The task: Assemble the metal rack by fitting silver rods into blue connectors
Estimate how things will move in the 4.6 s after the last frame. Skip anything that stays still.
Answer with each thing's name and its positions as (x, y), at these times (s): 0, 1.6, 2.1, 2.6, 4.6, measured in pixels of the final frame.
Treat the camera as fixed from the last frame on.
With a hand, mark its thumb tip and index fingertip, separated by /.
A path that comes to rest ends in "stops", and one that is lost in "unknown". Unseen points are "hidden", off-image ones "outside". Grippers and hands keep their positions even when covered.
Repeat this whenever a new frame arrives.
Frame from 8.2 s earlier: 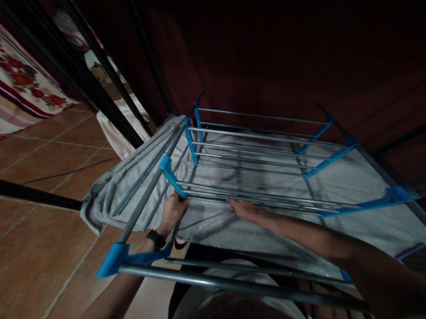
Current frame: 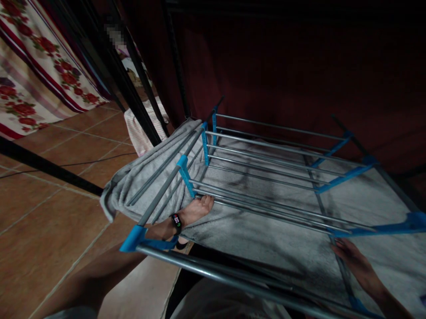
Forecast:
metal rack with blue connectors: hidden (259, 193) (256, 189) (252, 185) (259, 190)
left hand: (204, 204)/(215, 201) (203, 204)/(212, 202) (203, 203)/(212, 202) (197, 200)/(210, 198) (188, 198)/(192, 199)

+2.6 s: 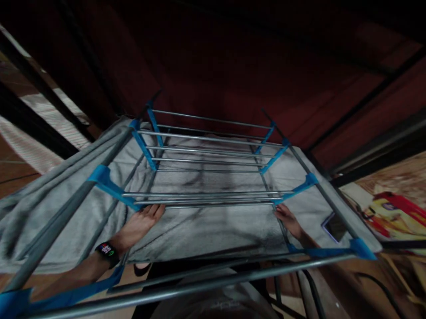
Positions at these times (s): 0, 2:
left hand: (148, 215)/(165, 208) (134, 216)/(141, 216)

